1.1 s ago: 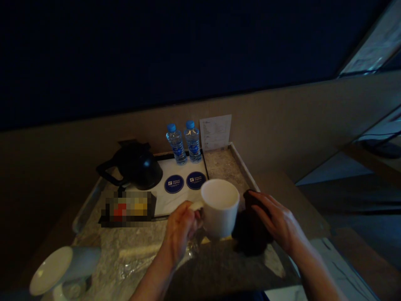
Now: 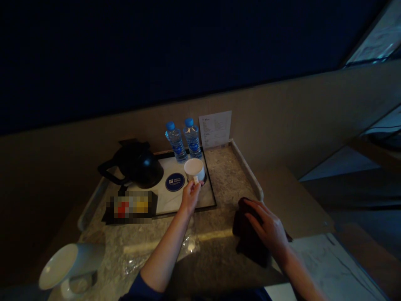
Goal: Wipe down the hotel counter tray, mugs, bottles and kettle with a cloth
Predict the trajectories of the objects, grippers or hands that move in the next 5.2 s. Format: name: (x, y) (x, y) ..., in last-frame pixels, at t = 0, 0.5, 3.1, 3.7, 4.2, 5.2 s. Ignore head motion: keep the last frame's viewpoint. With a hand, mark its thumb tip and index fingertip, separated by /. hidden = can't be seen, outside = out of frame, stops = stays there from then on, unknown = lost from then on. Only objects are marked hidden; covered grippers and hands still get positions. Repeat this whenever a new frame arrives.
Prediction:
white ceramic mug: (72, 263) (72, 263) (227, 195) (223, 224) (169, 177) (169, 178)
dark brown cloth: (251, 232) (249, 233) (282, 239) (268, 233) (249, 226) (243, 227)
left hand: (202, 181)/(202, 184) (65, 272)/(6, 278) (219, 217)/(220, 228) (201, 247)/(205, 259) (163, 184)/(169, 193) (170, 204)/(164, 192)
right hand: (247, 212)/(243, 201) (244, 221)/(247, 208) (308, 228)/(290, 217) (266, 216)/(261, 210) (247, 219)/(247, 217) (244, 231)/(249, 208)

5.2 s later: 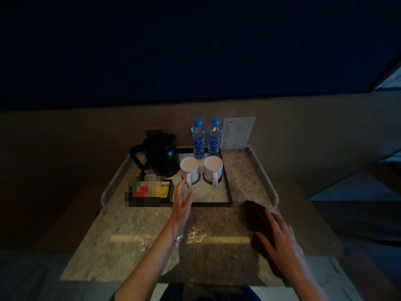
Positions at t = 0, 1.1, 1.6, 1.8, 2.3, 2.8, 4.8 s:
dark brown cloth: (259, 226) (255, 218) (248, 237) (213, 219) (195, 225) (180, 234) (169, 220)
black box of tea bags: (151, 192) (151, 192) (151, 192) (150, 192) (148, 188) (166, 210) (148, 226)
left hand: (193, 191)/(185, 180) (205, 202)/(209, 192) (124, 202)/(124, 183) (137, 203)/(137, 176) (128, 194)/(138, 174) (132, 202)/(155, 190) (139, 212)/(147, 224)
right hand: (260, 229)/(266, 209) (249, 222)/(271, 214) (242, 228)/(260, 220) (201, 221)/(226, 206) (183, 223)/(211, 215) (181, 216)/(197, 206) (165, 220)/(164, 208)

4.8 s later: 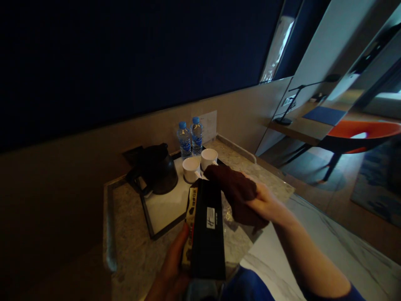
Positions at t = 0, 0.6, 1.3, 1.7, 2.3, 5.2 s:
dark brown cloth: (238, 192) (244, 230) (229, 227) (232, 212) hidden (265, 172)
black box of tea bags: (206, 229) (185, 196) (194, 225) (188, 191) (178, 188) hidden
left hand: (192, 222)/(203, 227) (172, 199)/(179, 196) (174, 219)/(194, 216) (181, 195)/(182, 182) (186, 198)/(173, 179) unknown
right hand: (235, 196)/(225, 191) (243, 230)/(236, 216) (224, 232)/(221, 224) (227, 216)/(226, 206) unknown

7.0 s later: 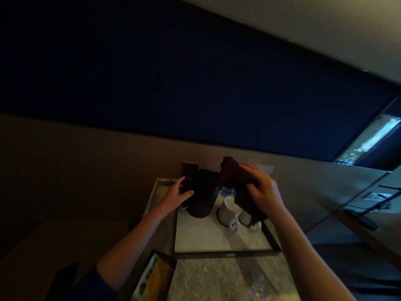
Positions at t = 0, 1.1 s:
dark brown cloth: (241, 186) (213, 181)
right hand: (245, 179)/(237, 166) (223, 179)/(216, 179)

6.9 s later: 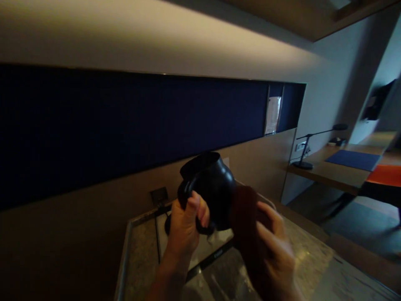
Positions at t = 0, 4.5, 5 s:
black electric kettle: (210, 191) (288, 229) (299, 227)
left hand: (193, 196)/(195, 212) (269, 230)/(261, 221) (165, 214)/(165, 214)

